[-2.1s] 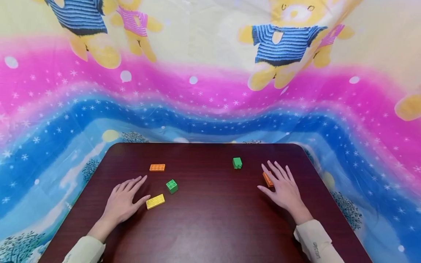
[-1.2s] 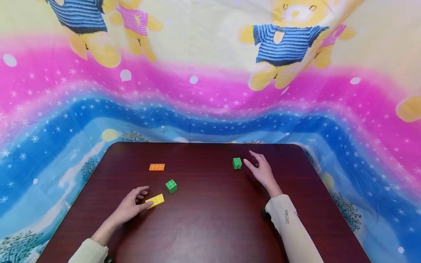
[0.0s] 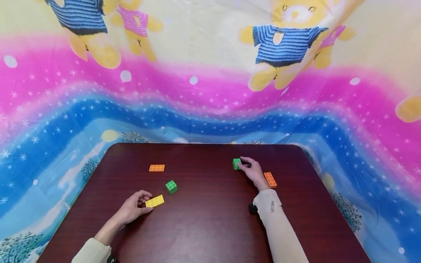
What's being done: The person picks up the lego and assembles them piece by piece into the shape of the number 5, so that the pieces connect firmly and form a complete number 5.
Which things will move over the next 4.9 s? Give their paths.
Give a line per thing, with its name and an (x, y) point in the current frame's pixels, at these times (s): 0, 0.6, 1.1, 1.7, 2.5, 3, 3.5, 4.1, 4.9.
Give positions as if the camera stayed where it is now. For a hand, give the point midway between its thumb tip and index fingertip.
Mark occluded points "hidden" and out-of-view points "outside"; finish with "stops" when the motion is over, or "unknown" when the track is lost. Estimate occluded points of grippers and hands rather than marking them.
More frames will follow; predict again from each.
yellow flat lego brick: (155, 202) (155, 202) (155, 202) (156, 202) (179, 204) (195, 205) (205, 206) stops
left hand: (153, 204) (153, 205) (153, 206) (155, 206) (178, 206) (195, 207) (204, 209) (206, 210) (203, 212)

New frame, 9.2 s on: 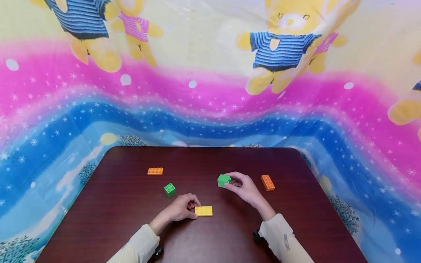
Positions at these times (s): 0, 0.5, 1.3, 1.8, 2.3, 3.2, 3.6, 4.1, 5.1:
green square lego brick: (224, 180) (220, 193) (215, 206) (211, 207) (212, 206) (209, 205) stops
right hand: (227, 181) (223, 193) (216, 207) (212, 209) (212, 208) (207, 208) (207, 210) stops

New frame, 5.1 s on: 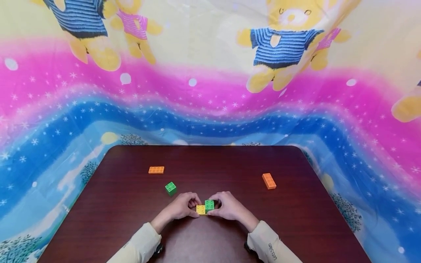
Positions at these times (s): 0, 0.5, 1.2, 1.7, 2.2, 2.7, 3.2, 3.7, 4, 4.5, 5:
orange rectangular lego brick: (269, 181) (269, 181) (269, 181) (269, 181) (268, 180) (269, 180) (267, 181) (258, 179) (249, 179) (234, 183) (222, 188)
right hand: (209, 211) (209, 211) (225, 197) (258, 177) (271, 177) (271, 180) (271, 182) (261, 180) (253, 179) (237, 183) (225, 189)

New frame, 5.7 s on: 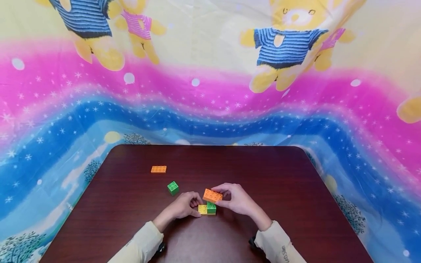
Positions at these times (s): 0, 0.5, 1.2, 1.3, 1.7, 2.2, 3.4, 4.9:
orange rectangular lego brick: (212, 197) (208, 200) stops
right hand: (215, 198) (210, 201) (210, 203) stops

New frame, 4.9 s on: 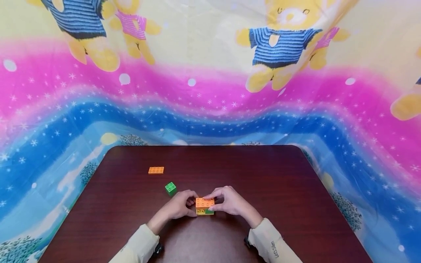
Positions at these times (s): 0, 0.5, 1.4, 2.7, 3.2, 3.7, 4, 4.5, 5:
green square lego brick: (170, 188) (170, 188) (171, 189) (174, 190) (179, 192) (188, 194) (192, 196) (196, 197) (198, 198)
left hand: (200, 210) (189, 188) (175, 191) (177, 190) (183, 192) (192, 195) (197, 197) (201, 199) (203, 200)

